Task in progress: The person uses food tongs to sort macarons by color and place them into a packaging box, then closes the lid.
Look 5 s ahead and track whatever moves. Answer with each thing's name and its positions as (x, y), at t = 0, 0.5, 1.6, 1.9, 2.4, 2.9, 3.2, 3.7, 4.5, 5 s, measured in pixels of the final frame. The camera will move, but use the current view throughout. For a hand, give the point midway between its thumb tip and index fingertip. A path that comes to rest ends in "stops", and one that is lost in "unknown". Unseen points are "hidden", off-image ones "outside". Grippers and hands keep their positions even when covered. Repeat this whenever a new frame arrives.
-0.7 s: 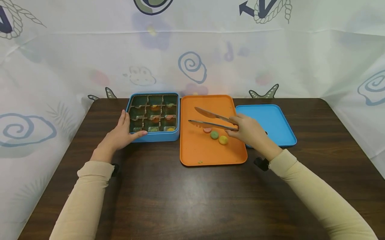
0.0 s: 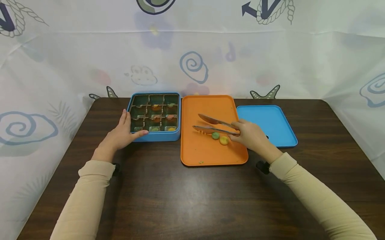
metal food tongs: (218, 127) (218, 127) (218, 123) (217, 119) (211, 106) (192, 96) (176, 96) (159, 99) (152, 99) (167, 95)
pink macaron: (208, 127) (208, 125) (208, 123) (206, 117) (199, 104) (181, 93) (165, 93) (147, 97) (143, 106) (143, 106)
right hand: (225, 132) (225, 132) (226, 131) (226, 126) (217, 114) (198, 105) (184, 103) (167, 105) (160, 105) (174, 99)

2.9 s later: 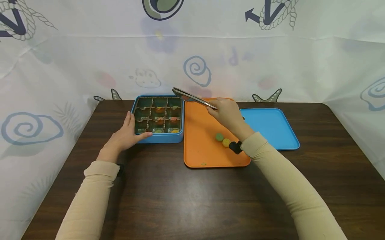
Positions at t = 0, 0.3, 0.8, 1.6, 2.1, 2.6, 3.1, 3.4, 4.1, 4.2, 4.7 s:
metal food tongs: (196, 99) (180, 98) (163, 101) (156, 101) (171, 97) (205, 110) (226, 128) (229, 134) (232, 137) stops
pink macaron: (185, 96) (169, 96) (152, 99) (146, 108) stops
right hand: (201, 107) (187, 105) (171, 107) (163, 107) (178, 102) (211, 117) (233, 133) (235, 139) (237, 142) stops

